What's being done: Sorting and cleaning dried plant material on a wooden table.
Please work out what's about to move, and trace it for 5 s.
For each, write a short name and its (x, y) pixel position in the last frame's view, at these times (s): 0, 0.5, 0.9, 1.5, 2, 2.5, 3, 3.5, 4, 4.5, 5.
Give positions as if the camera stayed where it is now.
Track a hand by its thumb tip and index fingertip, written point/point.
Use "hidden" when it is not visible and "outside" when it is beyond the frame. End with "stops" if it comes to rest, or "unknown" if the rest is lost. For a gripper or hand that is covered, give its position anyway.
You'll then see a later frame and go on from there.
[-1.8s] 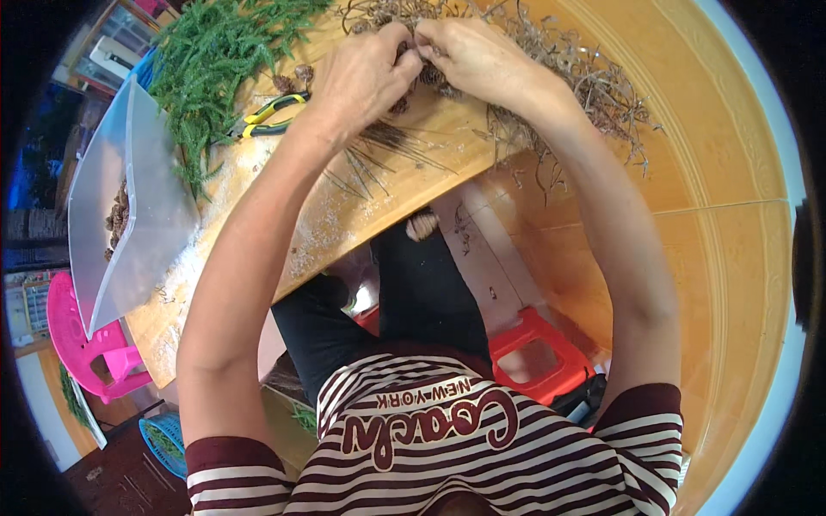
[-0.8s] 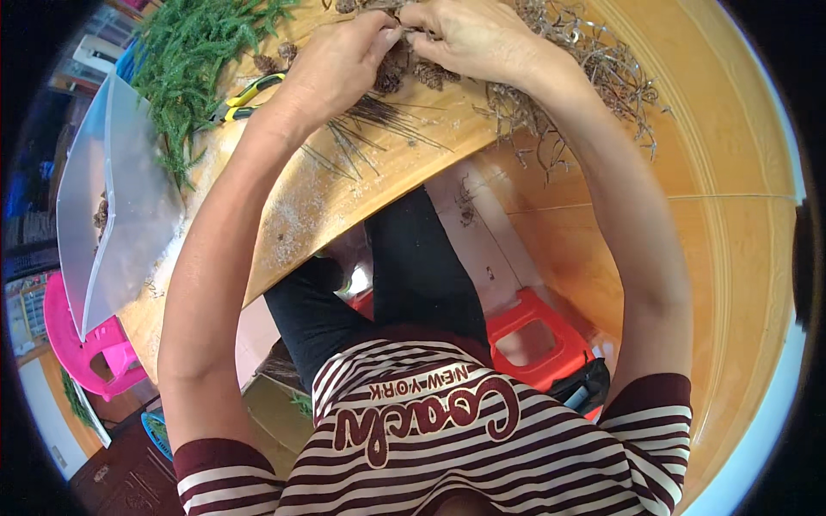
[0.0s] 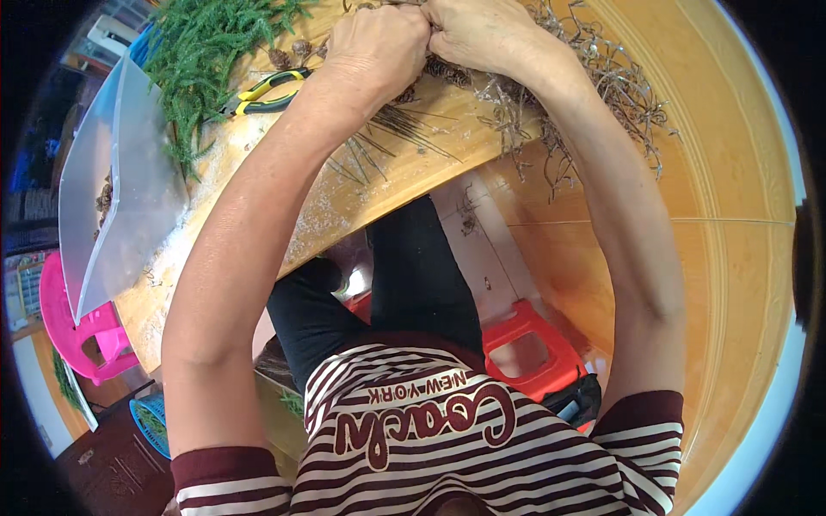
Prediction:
tangled dried twigs with pine cones: (436, 64) (419, 62) (415, 48) (405, 13) (396, 12) (409, 22) (416, 29) (425, 41) (436, 53) (439, 54) (446, 28)
left hand: (404, 40)/(393, 33) (394, 39)/(383, 43) (403, 49)/(397, 56) (421, 52)/(405, 63) (413, 46)/(411, 72) (344, 55)/(367, 70) (409, 19)/outside (424, 28)/(408, 12) (445, 35)/(441, 49) (439, 34)/(438, 63) (101, 110)/(101, 100)
right hand: (443, 31)/(446, 33) (431, 35)/(438, 33) (428, 42)/(426, 35) (425, 48)/(428, 41) (421, 46)/(421, 41) outside/(439, 14) (422, 18)/(450, 51) outside/(444, 35) outside/(435, 42) outside/(444, 25) outside/(484, 14)

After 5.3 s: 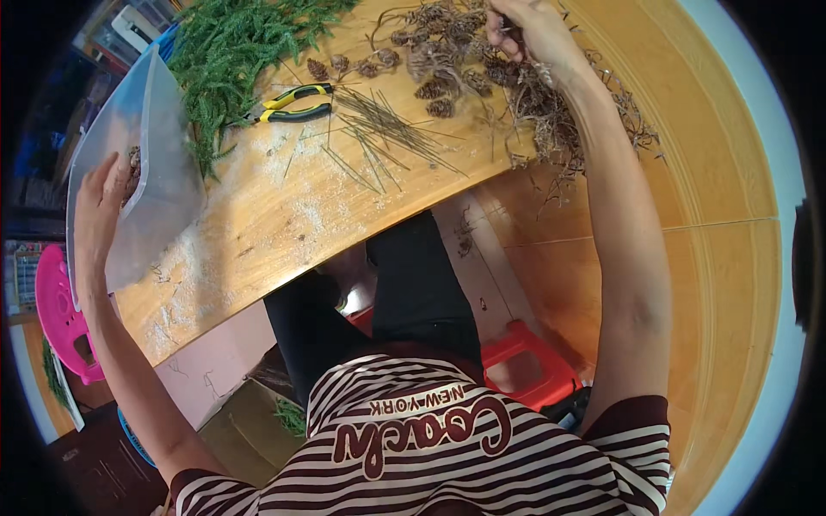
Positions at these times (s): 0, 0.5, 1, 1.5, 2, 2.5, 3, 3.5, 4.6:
tangled dried twigs with pine cones: (449, 49) (464, 50) (467, 65) (442, 60) (439, 57) (430, 69) (425, 74) stops
left hand: (116, 167)/(109, 156) (425, 90)/(398, 66) (437, 66)/(441, 65) (412, 28)/(416, 40) (396, 46)/(394, 59) (394, 49)/(396, 59) (398, 51)/(388, 51) (389, 34)/(387, 62) (416, 40)/(418, 60)
right hand: outside/(491, 25) outside/(528, 18) (500, 2)/(494, 24) outside (534, 42)/(536, 22) (417, 34)/(389, 22) (396, 48)/(393, 49) (398, 44)/(397, 40) (418, 44)/(420, 43)

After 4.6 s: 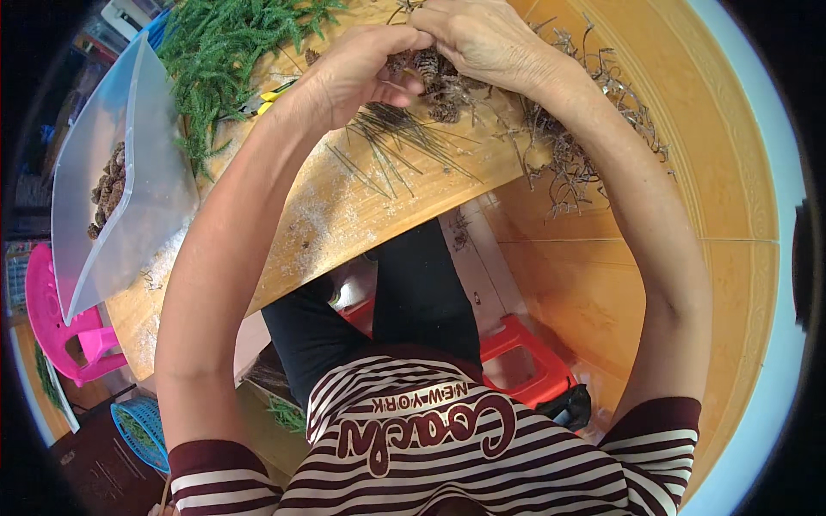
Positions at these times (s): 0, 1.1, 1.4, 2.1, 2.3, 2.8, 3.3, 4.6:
tangled dried twigs with pine cones: (439, 72) (461, 53) (452, 46) (468, 46) (461, 46) (449, 48) (439, 65) (455, 41)
left hand: (430, 33)/(431, 55) (523, 171)/(514, 194) (419, 61)/(413, 62) (466, 9)/(455, 7) (449, 10)/(441, 10) (459, 57)/(445, 69) (441, 90)/(433, 106) (72, 140)/(81, 136)
right hand: (430, 37)/(431, 35) outside outside outside outside outside (423, 28)/(436, 20) outside

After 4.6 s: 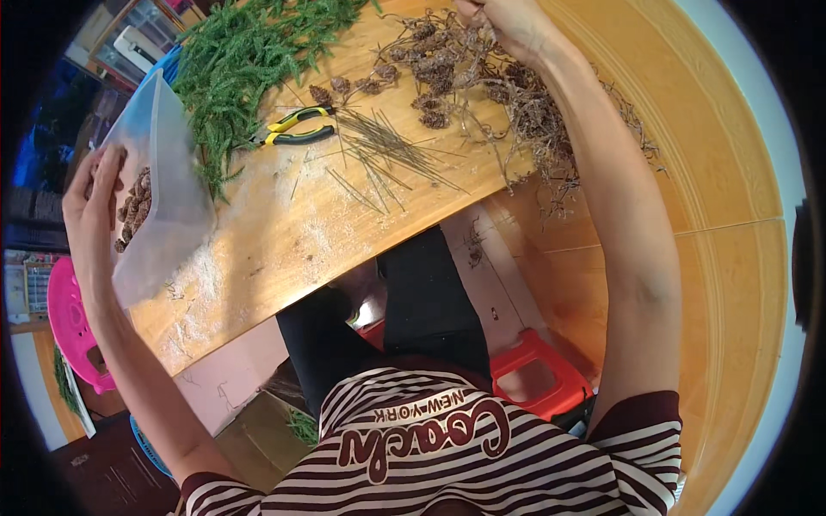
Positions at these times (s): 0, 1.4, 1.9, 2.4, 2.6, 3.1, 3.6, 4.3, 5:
tangled dried twigs with pine cones: (441, 64) (470, 66) (458, 63) (445, 68) (448, 71) (455, 94) (451, 82) (450, 93) (459, 105)
left hand: (109, 155)/(117, 153) (476, 78)/(448, 63) (453, 57)/(449, 64) (478, 81)/(467, 84) (473, 77)/(460, 82) (454, 80)/(433, 73) (451, 84)/(423, 77) (442, 80)/(430, 64) (457, 81)/(425, 104)
right hand: outside/(435, 2) outside outside (428, 41)/(459, 52) (433, 38)/(445, 30) (437, 40)/(450, 52) (448, 46)/(449, 47) (431, 34)/(452, 47) (423, 39)/(448, 56)

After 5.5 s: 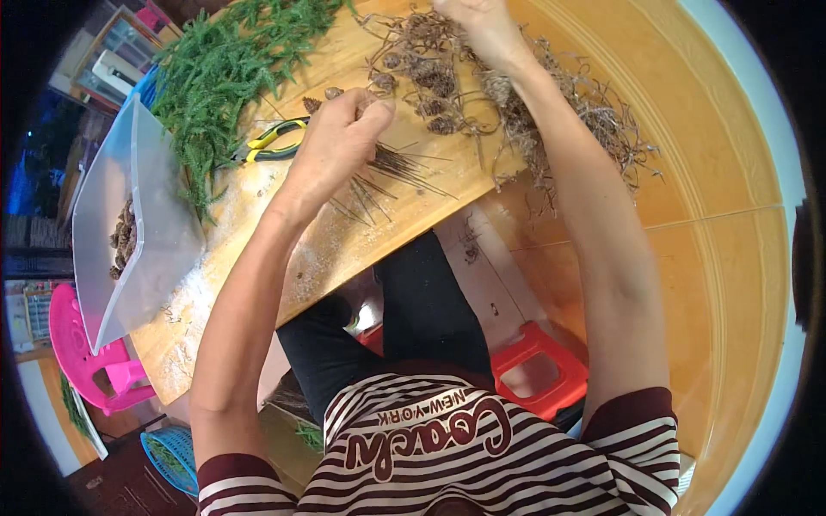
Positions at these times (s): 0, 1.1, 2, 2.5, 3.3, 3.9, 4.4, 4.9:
tangled dried twigs with pine cones: (429, 64) (430, 68) (429, 83) (425, 67) (410, 42) (424, 103) (402, 74) (402, 84)
thin twig with a row of pine cones: (336, 94) (336, 94) (346, 94) (326, 83) (312, 97) hidden hidden hidden
left hand: (377, 98)/(372, 118) (280, 117)/(298, 97) (337, 84)/(333, 82) (305, 74)/(316, 76) (328, 99)/(323, 113) (357, 116)/(359, 144) (351, 144)/(355, 165) (380, 72)/(373, 86)
right hand: (422, 7)/(437, 24) outside/(466, 17) (404, 39)/(407, 48) (418, 9)/(425, 21) (321, 83)/(325, 73) (329, 70)/(365, 74) (337, 25)/(361, 30) (321, 0)/(340, 39)

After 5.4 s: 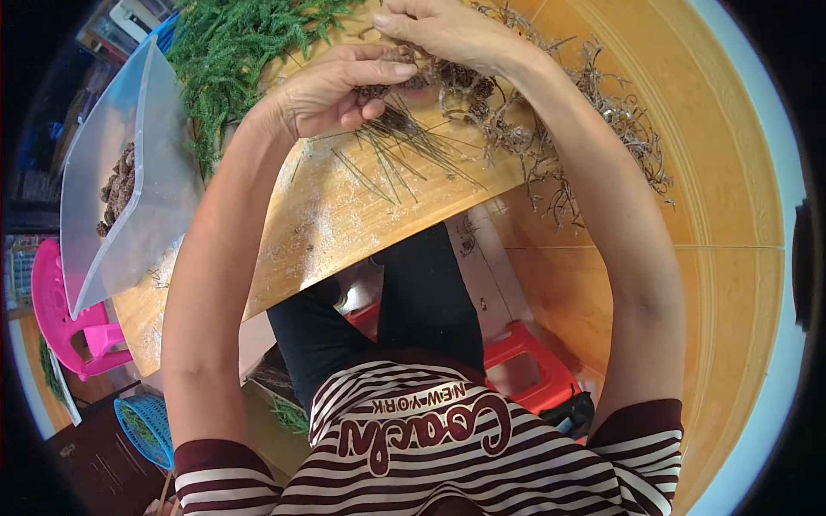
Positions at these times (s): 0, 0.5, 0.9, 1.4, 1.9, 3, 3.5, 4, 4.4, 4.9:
tangled dried twigs with pine cones: (457, 77) (459, 81) (459, 83) (466, 89) (466, 87) (468, 47) (477, 49) (483, 63) (481, 63) (477, 58)
handful of small pine cones: (374, 90) (392, 82) (382, 87) (398, 86) (403, 92) (75, 156) hidden hidden hidden hidden
left hand: (417, 66)/(417, 69) (412, 48)/(433, 65) (388, 56)/(404, 61) (418, 51)/(435, 62) (443, 69)/(438, 77) (70, 161)/(78, 152) (202, 96)/(198, 69) (462, 53)/(454, 20) (460, 56)/(452, 46) (456, 51)/(439, 57)
right hand: outside/(371, 30) (364, 19)/(379, 35) (393, 48)/(410, 58) (378, 30)/(383, 36) (373, 21)/(380, 32) outside outside outside/(542, 1) outside outside

